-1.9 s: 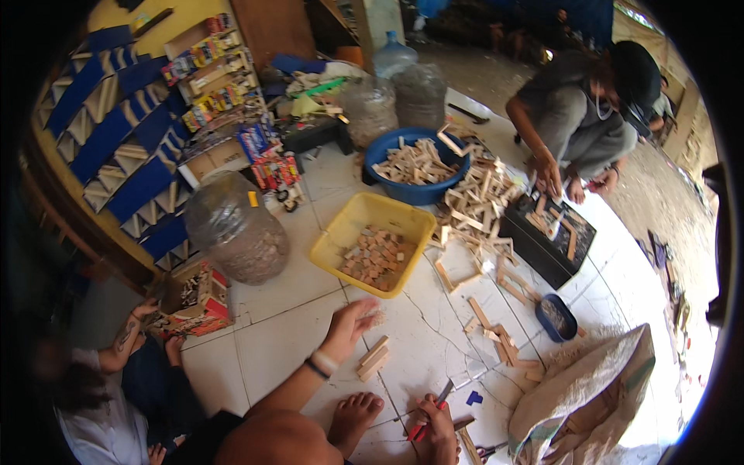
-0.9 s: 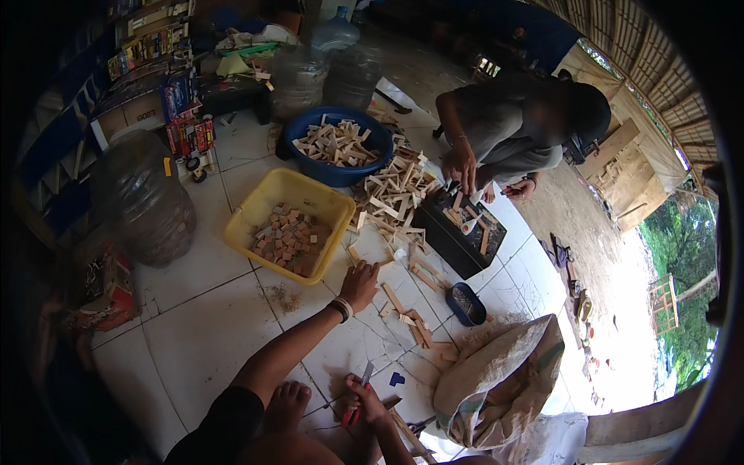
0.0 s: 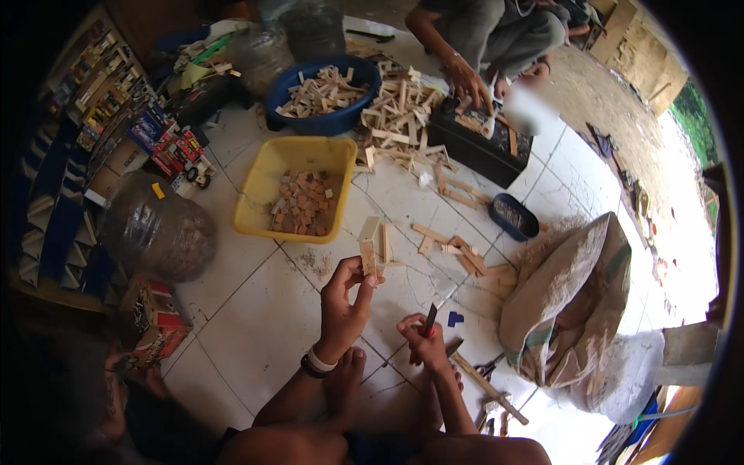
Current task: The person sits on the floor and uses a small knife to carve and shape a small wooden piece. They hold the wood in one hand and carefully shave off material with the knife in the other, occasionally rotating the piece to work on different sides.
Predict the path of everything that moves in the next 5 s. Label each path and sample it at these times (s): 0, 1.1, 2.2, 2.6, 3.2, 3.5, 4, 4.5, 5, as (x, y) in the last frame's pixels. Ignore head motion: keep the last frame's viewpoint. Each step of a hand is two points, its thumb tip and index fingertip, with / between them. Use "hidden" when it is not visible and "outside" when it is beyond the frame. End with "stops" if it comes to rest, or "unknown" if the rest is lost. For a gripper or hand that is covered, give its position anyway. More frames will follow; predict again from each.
red utility knife: (428, 327) (391, 342) (393, 332) (395, 335) (396, 333) (401, 325) (409, 320) (413, 314) (414, 320)
U-shaped wooden piece: (369, 253) (398, 315) (399, 325) (400, 323) (401, 326) (401, 328) stops
left hand: (373, 278)/(371, 267) (379, 300)/(379, 315) (383, 304)/(380, 325) (383, 305)/(380, 325) (384, 306)/(381, 328) (384, 308)/(383, 330) (388, 313)/(386, 335) (391, 319)/(384, 338) (392, 318)/(382, 336)
right hand: (401, 324)/(404, 327) (399, 340)/(404, 335) (397, 336)/(402, 329) (400, 335)/(402, 330) (402, 330)/(404, 325) (406, 327)/(406, 322) (412, 324)/(411, 323) (421, 321)/(419, 319) (419, 326)/(419, 323)

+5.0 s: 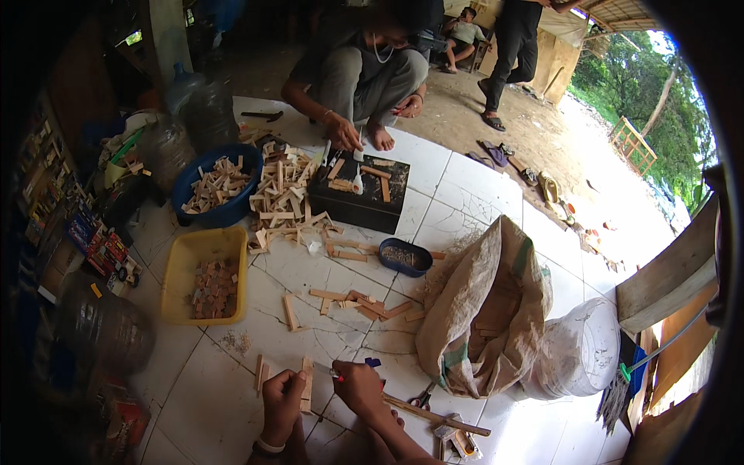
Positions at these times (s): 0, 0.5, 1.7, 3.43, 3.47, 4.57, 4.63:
red utility knife: (331, 373) (387, 390) (359, 369) (293, 353) (293, 347) (305, 377) (306, 372)
U-shaped wooden piece: (306, 384) (311, 378) (328, 391) (279, 366) stops
left hand: (303, 375)/(300, 393) (303, 373)/(299, 390) (330, 391)/(329, 387) (266, 344)/(286, 354) (266, 344)/(286, 354) (266, 349)/(281, 362) (267, 348)/(280, 362)
right hand: (338, 377)/(337, 375) (340, 388)/(336, 379) (350, 386)/(350, 375) (291, 362)/(311, 355) (291, 362)/(311, 355) (296, 386)/(311, 371) (297, 384)/(313, 370)

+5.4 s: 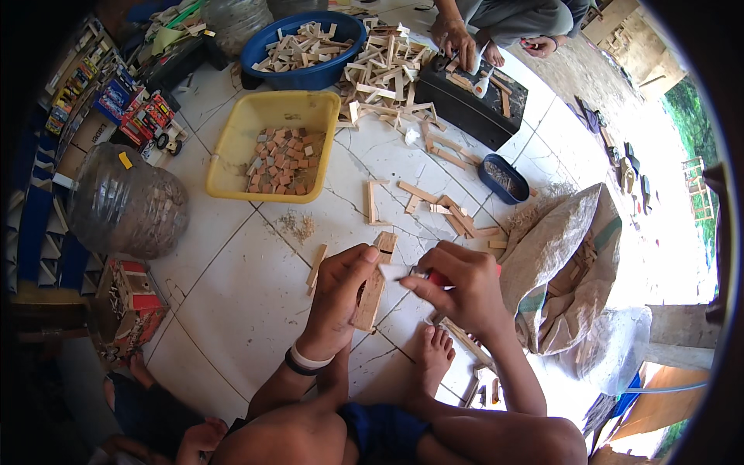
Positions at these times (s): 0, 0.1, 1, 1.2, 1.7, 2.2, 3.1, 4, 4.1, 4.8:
red utility knife: (421, 274) (423, 273) (385, 305) (376, 312) (394, 282) (412, 253) (419, 273) (415, 309) (424, 279) (390, 307)
U-shaped wooden piece: (374, 282) (375, 283) (373, 279) (371, 276) (375, 280) (378, 283) (391, 288) (388, 285) (390, 284) (383, 276)
left hand: (371, 250)/(384, 271) (371, 252)/(380, 277) (369, 244)/(372, 279) (368, 241)/(369, 277) (371, 247)/(368, 283) (374, 247)/(371, 282) (392, 254)/(387, 286) (391, 253)/(383, 286) (391, 251)/(384, 283) (380, 239)/(383, 277)
right hand: (401, 289)/(426, 278) (405, 283)/(429, 273) (393, 285)/(399, 290) (382, 310)/(381, 305) (401, 284)/(403, 292) (411, 268)/(414, 284) (424, 283)/(434, 293) (420, 314)/(433, 317) (425, 289)/(437, 300) (399, 301)/(400, 311)

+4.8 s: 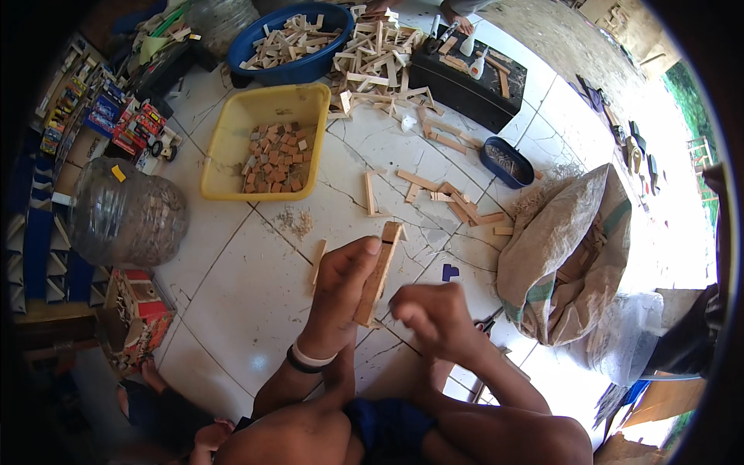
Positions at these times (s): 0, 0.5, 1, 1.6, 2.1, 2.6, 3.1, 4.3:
red utility knife: (387, 306) (375, 319) (386, 312) (391, 310) (401, 307) (448, 294) (433, 302) (401, 306)
U-shaped wooden piece: (378, 274) (372, 274) (370, 276) (375, 281) (374, 277) (408, 266) (391, 281) (388, 281)
left hand: (372, 236)/(378, 276) (368, 237)/(372, 277) (367, 244)/(371, 276) (375, 249)/(368, 284) (374, 247)/(360, 281) (380, 250)/(388, 272) (382, 252)/(397, 276) (385, 259)/(391, 279)
right hand: (396, 300)/(399, 309) (384, 324)/(392, 325) (389, 318)/(398, 320) (394, 314)/(410, 314) (403, 323)/(416, 315) (414, 296)/(409, 300) (408, 298)/(401, 314) (406, 315)/(413, 309)

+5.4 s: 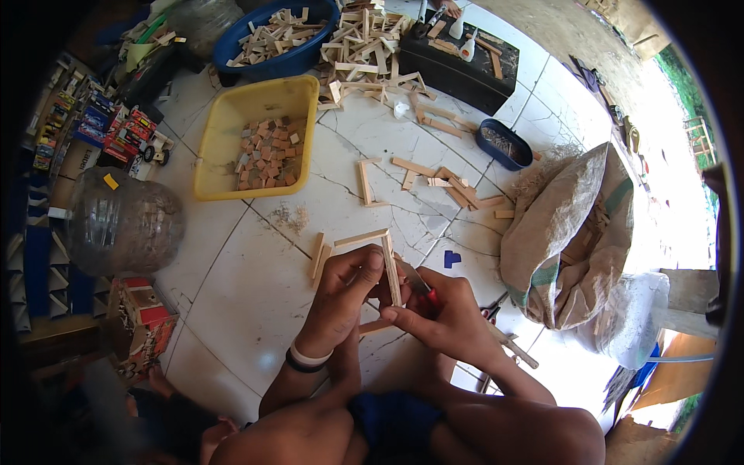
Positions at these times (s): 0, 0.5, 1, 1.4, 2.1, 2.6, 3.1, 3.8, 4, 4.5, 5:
red utility knife: (422, 287) (410, 263) (398, 290) (410, 279) (429, 260) (408, 273) (403, 280) (400, 280) (405, 272) (417, 252) (423, 292)
U-shaped wooden piece: (391, 271) (381, 291) (378, 291) (376, 293) (379, 290) (393, 277) (391, 274) (385, 285) (317, 304) (354, 286) (350, 255)
left hand: (378, 253)/(396, 262) (367, 250)/(392, 256) (364, 251)/(392, 260) (365, 252)/(389, 261) (367, 256)/(393, 271) (386, 270)/(398, 268) (392, 288)/(392, 273) (386, 287)/(383, 275) (320, 302)/(318, 278) (338, 263)/(350, 253) (360, 265)/(353, 249)
right hand: (384, 314)/(406, 302) (419, 269)/(420, 273) (402, 310)/(403, 299) (406, 318)/(407, 309) (434, 271)/(429, 284) (408, 285)/(418, 277) (391, 294)/(410, 279) (393, 285)/(410, 280) (461, 238)/(461, 252) (417, 261)/(422, 261) (377, 296)/(383, 271)

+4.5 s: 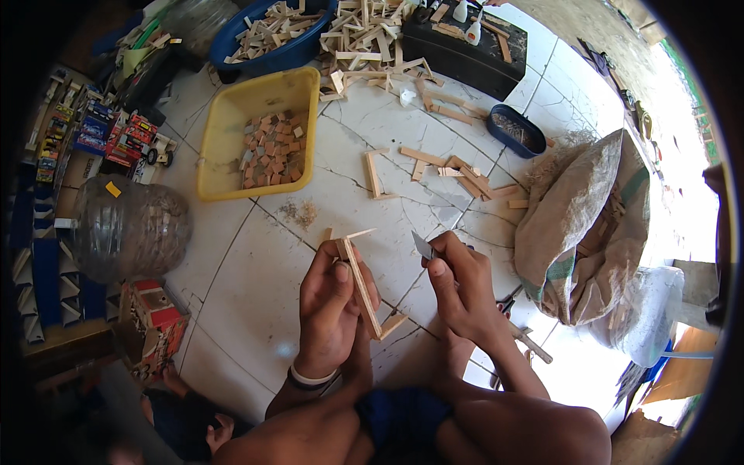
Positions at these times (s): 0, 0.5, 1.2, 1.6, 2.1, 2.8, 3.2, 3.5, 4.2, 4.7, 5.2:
red utility knife: (427, 250) (434, 291) (426, 296) (429, 297) (433, 285) (436, 284) (427, 285) (425, 292) (426, 289) (502, 265) (460, 293)
U-shaped wooden piece: (360, 288) (357, 254) (361, 292) (367, 313) (378, 307) (385, 300) (385, 303) (365, 295) (376, 317) (307, 322) (343, 283)
left hand: (343, 265)/(356, 254) (366, 266)/(360, 248) (403, 295)/(392, 280) (404, 303)/(396, 295) (412, 292)/(407, 286) (418, 288)/(412, 283) (408, 278)/(401, 269) (400, 278)/(390, 265) (408, 295)/(399, 282) (349, 313)/(321, 290) (379, 289)/(370, 274)
right hand: (427, 260)/(433, 258) (386, 296)/(392, 270) (414, 296)/(416, 282) (412, 294)/(419, 282) (421, 273)/(431, 273) (426, 274)/(435, 272) (414, 290)/(420, 291) (408, 290)/(417, 274) (417, 252)/(431, 271) (489, 236)/(492, 262) (404, 305)/(419, 249)

